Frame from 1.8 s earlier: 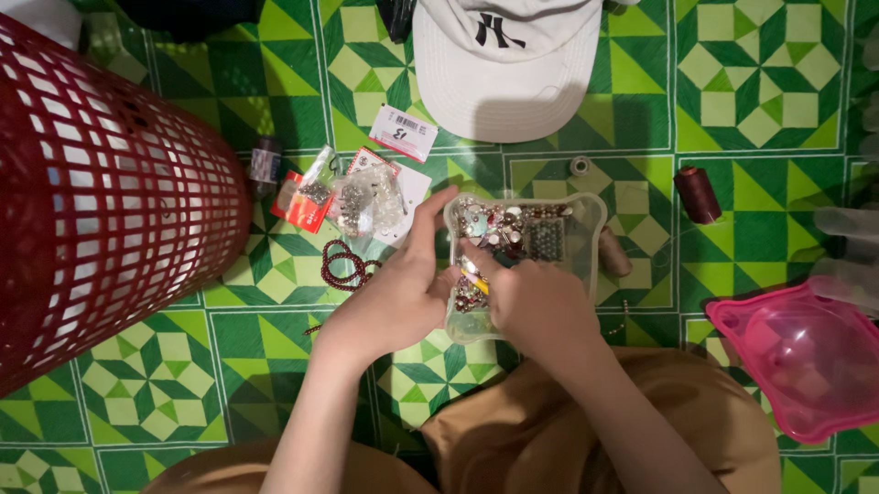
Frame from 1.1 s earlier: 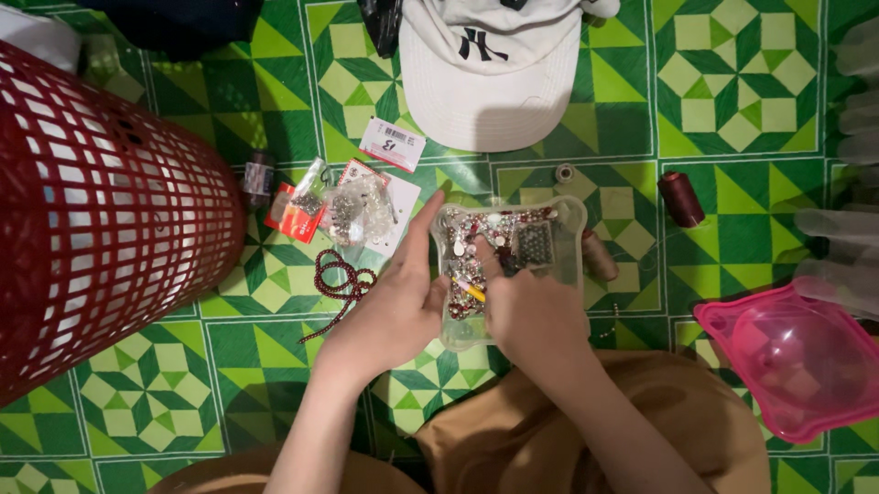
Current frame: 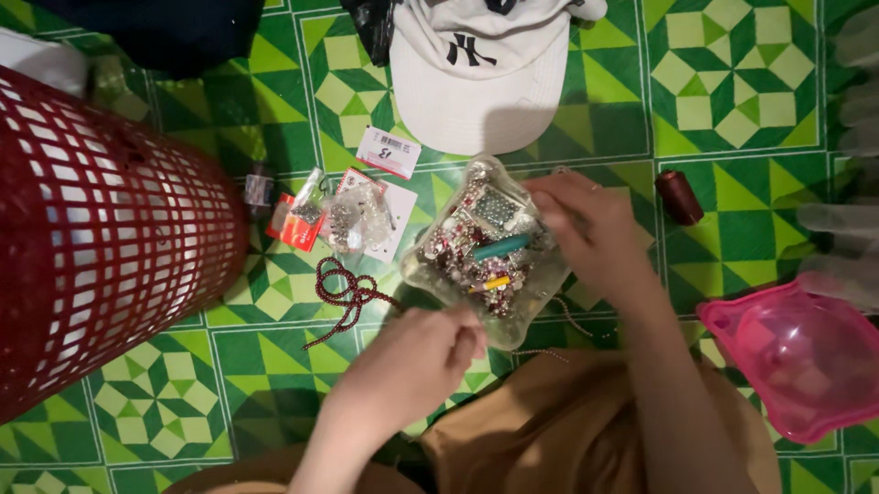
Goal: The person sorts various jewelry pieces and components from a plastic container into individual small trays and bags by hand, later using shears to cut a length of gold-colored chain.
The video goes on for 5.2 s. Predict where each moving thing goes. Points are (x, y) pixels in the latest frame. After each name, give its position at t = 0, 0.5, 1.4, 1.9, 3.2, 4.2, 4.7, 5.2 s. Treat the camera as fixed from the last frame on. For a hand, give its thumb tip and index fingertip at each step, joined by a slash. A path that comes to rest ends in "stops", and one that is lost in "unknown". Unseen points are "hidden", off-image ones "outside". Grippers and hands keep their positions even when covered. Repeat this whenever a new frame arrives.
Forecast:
clear plastic container of beads: (488, 254) (485, 251) (490, 249) (487, 248) (496, 293) (491, 296) (498, 294) (498, 294)
teal-handled tool: (500, 247) (500, 247) (500, 247) (500, 247) (500, 247) (500, 247) (517, 288) (508, 276)
small zip bag of gray beads: (496, 209) (496, 209) (496, 209) (496, 209) (494, 245) (509, 251) (505, 258) (471, 289)
left hand: (472, 333)/(482, 341) (400, 244)/(425, 214) (443, 259)/(476, 214) (448, 254)/(469, 233) (481, 305)/(490, 277) (474, 297)/(470, 275) (475, 323)/(468, 304) (474, 367)/(467, 345)
right hand: (542, 199)/(526, 184) (535, 195)/(518, 182) (532, 191)/(512, 178) (529, 190)/(512, 174) (504, 219)/(490, 208) (513, 204)/(492, 197) (605, 157)/(527, 174) (591, 163)/(524, 179)

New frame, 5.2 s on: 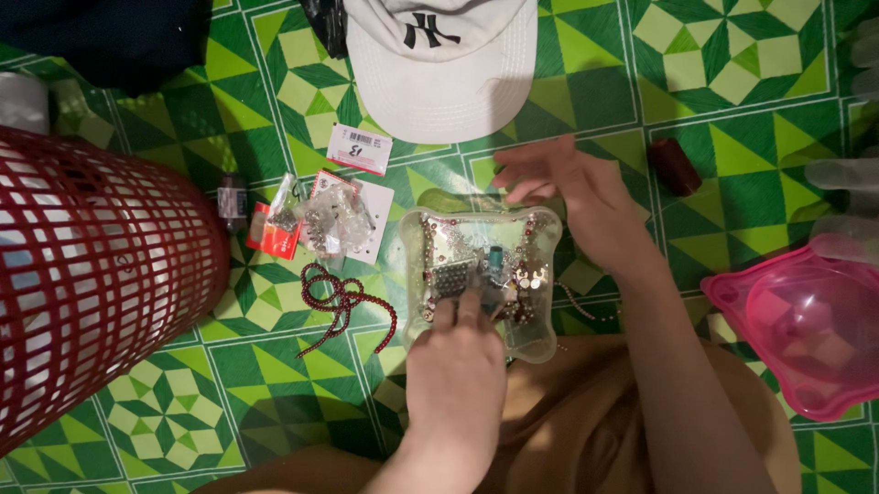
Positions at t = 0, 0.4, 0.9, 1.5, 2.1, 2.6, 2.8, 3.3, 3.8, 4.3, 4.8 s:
teal-handled tool: (494, 261) (499, 274) hidden hidden hidden (482, 244) (481, 238) (462, 233) stops
small yellow tool: (505, 292) (505, 292) (505, 292) hidden hidden (516, 286) (507, 276) (513, 262) stops
small zip bag of gray beads: (455, 277) hidden hidden hidden hidden (450, 262) (447, 268) (448, 274) (444, 269) (446, 250) (447, 229)
left hand: (470, 354)/(463, 334) (470, 283)/(450, 226) (485, 295)/(470, 242) (481, 282)/(487, 224) (488, 291)/(514, 276) (475, 304)/(495, 299) (466, 310)/(487, 301) (463, 315)/(477, 318) (474, 303)/(476, 306) (480, 302)/(498, 296) (461, 305)/(453, 305)
right hand: (565, 138)/(504, 161) (551, 150)/(501, 164) (548, 151)/(502, 164) (541, 151)/(495, 162) (533, 161)/(498, 166) (523, 162)/(491, 169) stops

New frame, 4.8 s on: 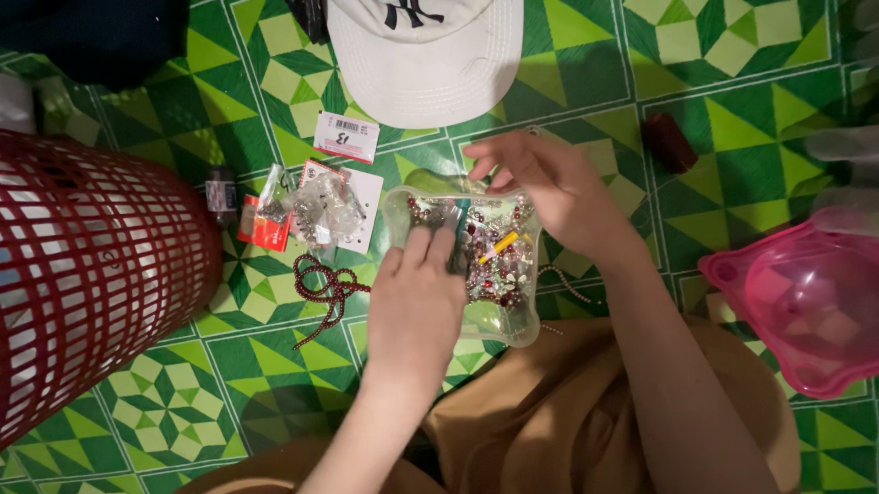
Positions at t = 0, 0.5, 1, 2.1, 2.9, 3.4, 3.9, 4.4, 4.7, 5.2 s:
clear plastic container of beads: (461, 265) (461, 265) (461, 265) (469, 267) (472, 259) (471, 260) (484, 261) stops
clear bag of silver findings with snap card: (325, 209) (325, 209) (325, 209) (325, 209) (325, 209) (325, 209) (325, 209) (340, 206) (350, 201) (379, 198)
small zip bag of gray beads: (434, 217) hidden hidden (434, 236) (444, 231) stops
left hand: (448, 293)/(440, 293) (437, 281)/(437, 279) (403, 278)/(390, 239) (404, 283)/(385, 246) (398, 281)/(384, 244) (397, 284)/(382, 248) (260, 225)/(254, 212) (345, 222)/(304, 187) (365, 224)/(324, 174) (399, 216)/(356, 182)
right hand: (506, 150)/(472, 152) (506, 150)/(470, 152) (437, 277)/(431, 278) (475, 230)/(455, 234) (443, 282)/(427, 279) (435, 289)/(424, 290) (493, 218)/(463, 216) (605, 132)/(581, 136) (591, 136)/(569, 141) (583, 144)/(562, 146)

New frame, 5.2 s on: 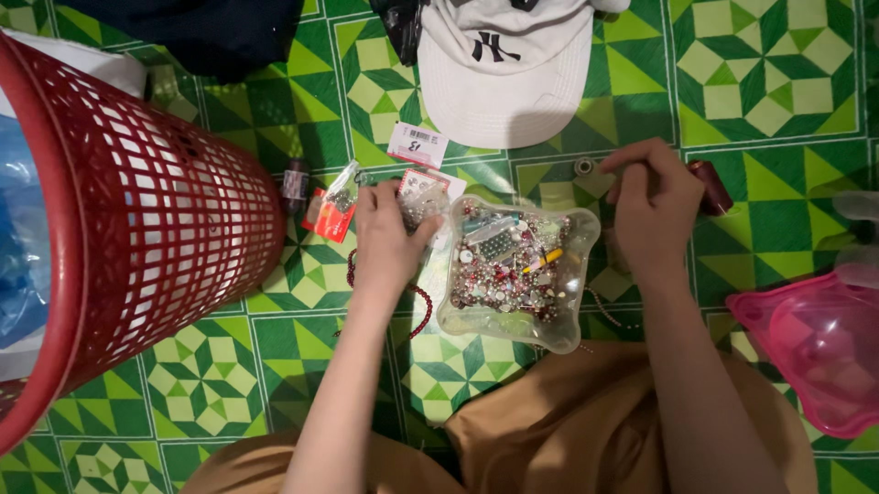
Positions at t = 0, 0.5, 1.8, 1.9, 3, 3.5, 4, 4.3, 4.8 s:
clear bag of silver findings with snap card: (419, 202) (409, 193) (514, 263) stops
left hand: (438, 220)/(399, 184) (419, 210)/(389, 189) (360, 185)/(354, 164) (357, 193)/(351, 165) (357, 201)/(350, 196) (359, 195)/(356, 193) (306, 202)/(304, 194) (336, 223)/(333, 216) (349, 220)/(343, 213)

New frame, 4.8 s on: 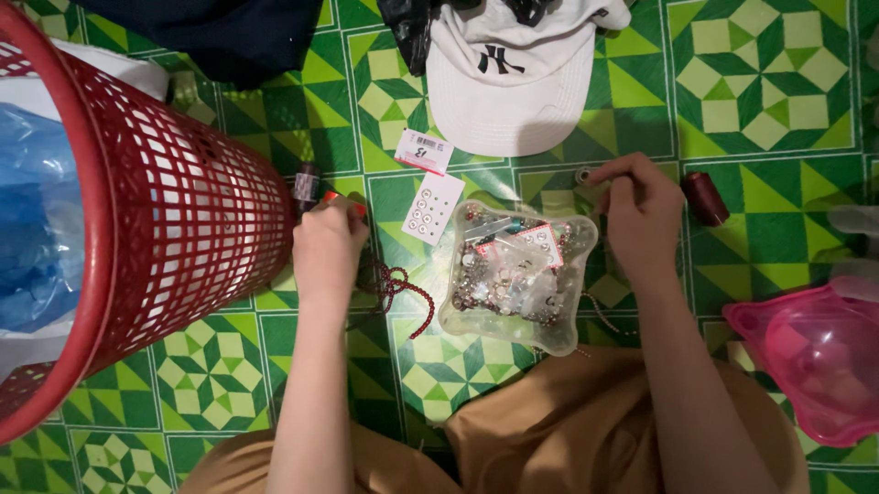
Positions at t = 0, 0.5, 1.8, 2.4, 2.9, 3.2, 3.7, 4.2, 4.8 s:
left hand: (356, 222)/(350, 215) (505, 281)/(505, 268) (347, 218)/(340, 212) (334, 200)/(335, 201) (360, 214)/(362, 211) (319, 202)/(326, 193) (466, 280)/(474, 282) (352, 192)/(353, 177) (374, 195)/(376, 189)
right hand: (620, 179)/(598, 180) (620, 172)/(600, 174) (516, 311)/(504, 300) (513, 309)/(500, 300) (513, 308)/(504, 302) (516, 311)/(504, 304) (520, 299)/(516, 288) stops

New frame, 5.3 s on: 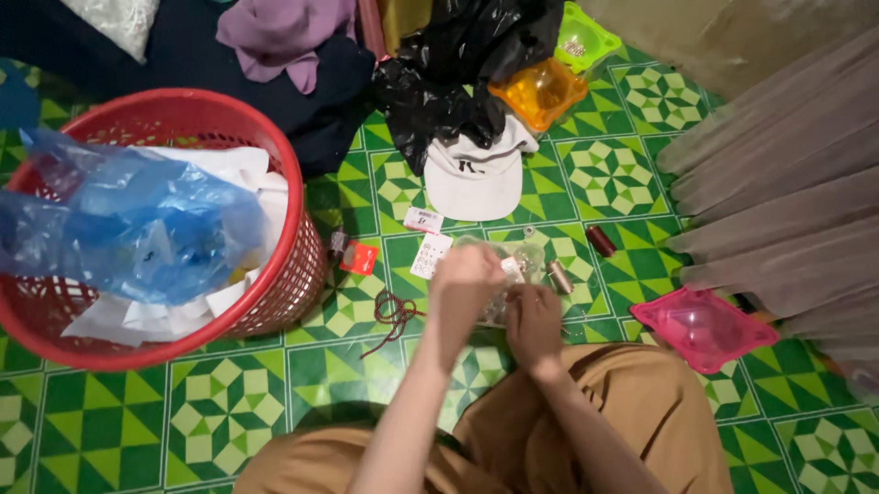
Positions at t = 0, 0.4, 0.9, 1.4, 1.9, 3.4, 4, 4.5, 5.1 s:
clear plastic container of beads: (500, 283) (500, 283) (500, 283) (500, 283) (500, 283) (500, 283) (500, 283) (483, 286) (422, 248)
red and white barcode packet: (423, 220) (423, 220) (433, 218) (464, 241) (494, 286) (494, 286) (494, 286) (494, 286) hidden
white card of snap fasteners: (430, 255) (430, 255) (430, 255) (430, 255) (430, 255) (432, 255) (488, 267) (493, 300) (493, 300)
left hand: (495, 269)/(494, 266) (421, 239)/(438, 222) (417, 231)/(422, 215) (452, 255)/(449, 236) (463, 282)/(455, 267) (434, 276)/(413, 252) (491, 281)/(474, 263) (452, 288)/(439, 277) (390, 255)/(379, 239)
right hand: (513, 303)/(511, 294) (512, 302)/(508, 294) (517, 296)/(514, 286) (512, 303)/(510, 293) (510, 309)/(509, 297) (512, 304)/(515, 291) (514, 302)/(515, 291) (567, 250)/(561, 242) (579, 239)/(578, 237)

